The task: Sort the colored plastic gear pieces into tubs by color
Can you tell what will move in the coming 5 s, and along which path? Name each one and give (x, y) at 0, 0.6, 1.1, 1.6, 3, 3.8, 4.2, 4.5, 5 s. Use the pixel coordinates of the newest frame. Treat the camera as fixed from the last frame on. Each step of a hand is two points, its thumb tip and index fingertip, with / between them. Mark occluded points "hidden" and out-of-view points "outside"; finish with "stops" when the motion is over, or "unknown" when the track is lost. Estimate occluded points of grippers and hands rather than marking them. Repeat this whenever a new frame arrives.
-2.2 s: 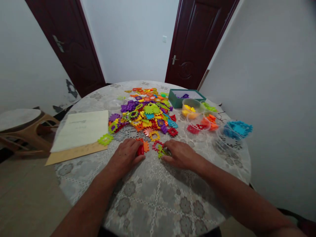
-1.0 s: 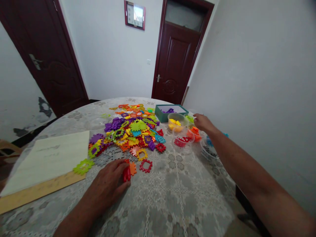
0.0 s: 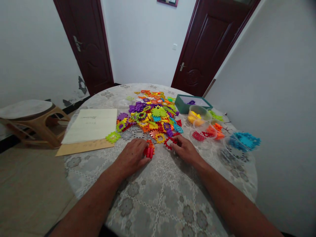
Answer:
red square frame piece: (169, 144) (180, 137) (181, 140) (173, 156) (163, 151) (182, 138) (202, 131) hidden hidden
red round gear: (176, 136) (176, 136) (177, 138) (171, 155) (161, 152) (179, 139) (201, 132) hidden hidden
red ridged block piece: (149, 151) (149, 150) (149, 150) (150, 150) (156, 153) (176, 141) (200, 133) hidden hidden
left hand: (150, 157)/(150, 150) (148, 155)/(149, 147) (148, 155)/(149, 146) (150, 157)/(148, 149) (150, 148)/(151, 147) (152, 150)/(153, 149) (149, 146)/(149, 147) (148, 146)/(148, 147) (148, 156)/(151, 145)
right hand: (172, 144)/(171, 143) (179, 138)/(181, 135) (181, 141)/(180, 139) (172, 155)/(169, 148) (161, 155)/(162, 146) (180, 138)/(179, 132) (210, 126)/(211, 119) (207, 126)/(202, 122) (174, 140)/(175, 129)

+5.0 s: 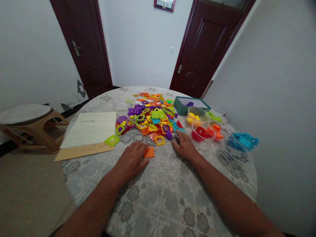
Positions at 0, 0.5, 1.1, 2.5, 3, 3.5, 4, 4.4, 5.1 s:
gray square frame piece: (176, 140) (172, 148) (209, 130) hidden hidden hidden hidden hidden hidden
blue square frame piece: (180, 130) (167, 138) (168, 151) (157, 146) (158, 149) (143, 144) (138, 142) (137, 139) (141, 143)
second blue square frame piece: (175, 127) (166, 138) (159, 144) (155, 145) (156, 147) (142, 143) (136, 142) (136, 138) (140, 143)
yellow ring gear: (159, 140) (159, 140) (159, 140) (159, 140) (159, 140) (159, 140) (161, 147) (163, 148) (203, 112)
left hand: (147, 159)/(150, 148) (146, 158)/(150, 147) (146, 156)/(149, 147) (145, 156)/(147, 146) (146, 155)/(150, 144) (145, 149)/(144, 147) (143, 144)/(141, 143) (141, 142)/(138, 141) (144, 144)/(143, 137)
right hand: (174, 142)/(174, 131) (172, 151)/(169, 135) (207, 134)/(207, 124) (160, 151)/(155, 141) (158, 155)/(155, 145) (162, 146)/(160, 140) (159, 153)/(159, 142) (163, 147)/(164, 147) (203, 112)/(202, 109)

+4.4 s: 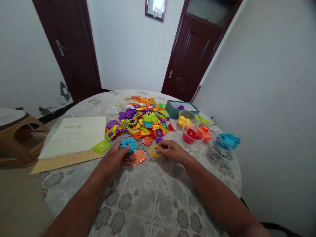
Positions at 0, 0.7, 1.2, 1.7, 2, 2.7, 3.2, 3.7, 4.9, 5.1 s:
blue square frame piece: (129, 144) (133, 148) (140, 157) (189, 136) (228, 133) (223, 137) (225, 135) (226, 139) hidden hidden
second blue square frame piece: (127, 144) (132, 148) (139, 156) (187, 136) (227, 132) (222, 136) (223, 134) (224, 139) hidden hidden
yellow ring gear: (156, 151) (192, 115) (185, 121) hidden hidden hidden hidden hidden hidden hidden
left hand: (133, 147)/(130, 146) (137, 149)/(135, 142) (143, 157)/(140, 142) (141, 154)/(139, 145) (137, 151)/(136, 145) (137, 151)/(135, 147) (136, 151)/(135, 146) (139, 163)/(141, 148) (134, 161)/(140, 150) (134, 161)/(140, 150)
right hand: (156, 151)/(157, 151) (193, 115)/(192, 112) (142, 170)/(139, 154) (185, 144)/(186, 134) (228, 135)/(228, 130) (224, 137)/(219, 132) (226, 135)/(221, 131) (176, 153)/(171, 149) (164, 139)/(162, 138) (163, 139)/(163, 140)

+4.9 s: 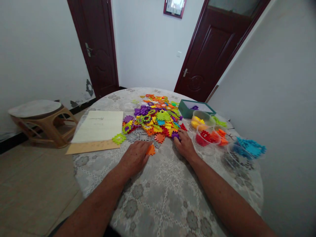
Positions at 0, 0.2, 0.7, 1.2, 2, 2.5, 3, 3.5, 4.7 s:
purple round gear: (176, 135) (176, 136) (176, 137) (161, 149) (163, 153) (194, 106) hidden hidden hidden
small purple block piece: (175, 136) (176, 137) (176, 138) (162, 150) (164, 152) (194, 106) hidden hidden hidden
lime green square frame piece: (119, 138) (119, 138) (119, 138) (119, 138) (119, 138) (119, 138) (122, 135) hidden (170, 155)
left hand: (147, 155)/(153, 145) (147, 154)/(153, 145) (148, 153)/(153, 146) (156, 153)/(156, 142) (153, 149)/(153, 142) (144, 143)/(145, 141) (125, 141)/(125, 132) (144, 151)/(144, 142) (137, 117)/(133, 116)
right hand: (176, 138)/(175, 136) (176, 138)/(175, 138) (175, 139)/(176, 140) (163, 153)/(161, 148) (166, 152)/(162, 146) (194, 105)/(196, 102) (158, 162)/(152, 152) (158, 160)/(155, 152) (156, 160)/(155, 151)

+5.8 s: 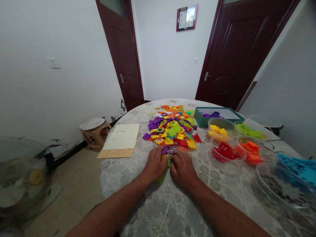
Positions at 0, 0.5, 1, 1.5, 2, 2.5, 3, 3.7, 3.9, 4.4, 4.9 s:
orange square gear piece: (158, 161) (158, 161) (158, 161) (158, 161) (158, 161) (158, 161) (170, 164) (188, 168) (188, 169) (187, 161) (182, 166)
purple square gear piece: (166, 151) (176, 161) (173, 157) (171, 159) (171, 161) (183, 150) (163, 160) (158, 156) stops
purple ridged block piece: hidden hidden (167, 170) (164, 166) stops
left hand: (167, 155)/(167, 147) (176, 175)/(178, 155) (169, 161)/(171, 153) (165, 170)/(169, 159) (159, 167)/(163, 159) (159, 164)/(163, 160) (165, 163)/(167, 157) (158, 155)/(159, 150) (158, 157)/(159, 149) (158, 158)/(160, 149) (160, 159)/(162, 150)
right hand: (173, 163)/(170, 160) (183, 156)/(177, 152) (179, 158)/(176, 156) (176, 163)/(171, 159) (171, 166)/(170, 155) (185, 153)/(184, 152) (168, 168)/(163, 163) (187, 172)/(185, 170) (187, 171)/(184, 171) (187, 163)/(185, 160) (182, 165)/(179, 160)

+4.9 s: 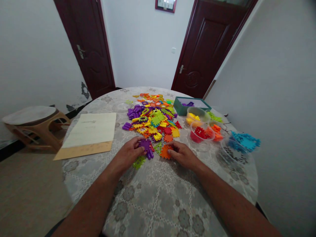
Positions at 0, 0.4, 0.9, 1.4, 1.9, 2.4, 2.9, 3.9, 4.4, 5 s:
orange square gear piece: (166, 152) (180, 136) (215, 122) (220, 131) stops
purple square gear piece: (145, 145) (141, 142) (140, 143) (135, 139) stops
gray square gear piece: hidden (168, 152) (168, 152) (168, 152) (167, 155) (167, 157) (169, 157) (177, 165) (239, 142) hidden
left hand: (147, 148)/(147, 140) (147, 143)/(144, 137) (144, 143)/(144, 139) (137, 139)/(137, 135) (137, 139)/(137, 136) (138, 140)/(139, 137) (138, 140)/(139, 138) (138, 138)/(137, 133) unknown
right hand: (168, 151)/(164, 147) (183, 137)/(180, 134) (221, 122)/(217, 119) (201, 131)/(197, 127) (171, 158)/(168, 150) (169, 157)/(168, 152) (170, 150)/(168, 149) (175, 171)/(174, 163) (234, 140)/(233, 139) (169, 154)/(166, 151)

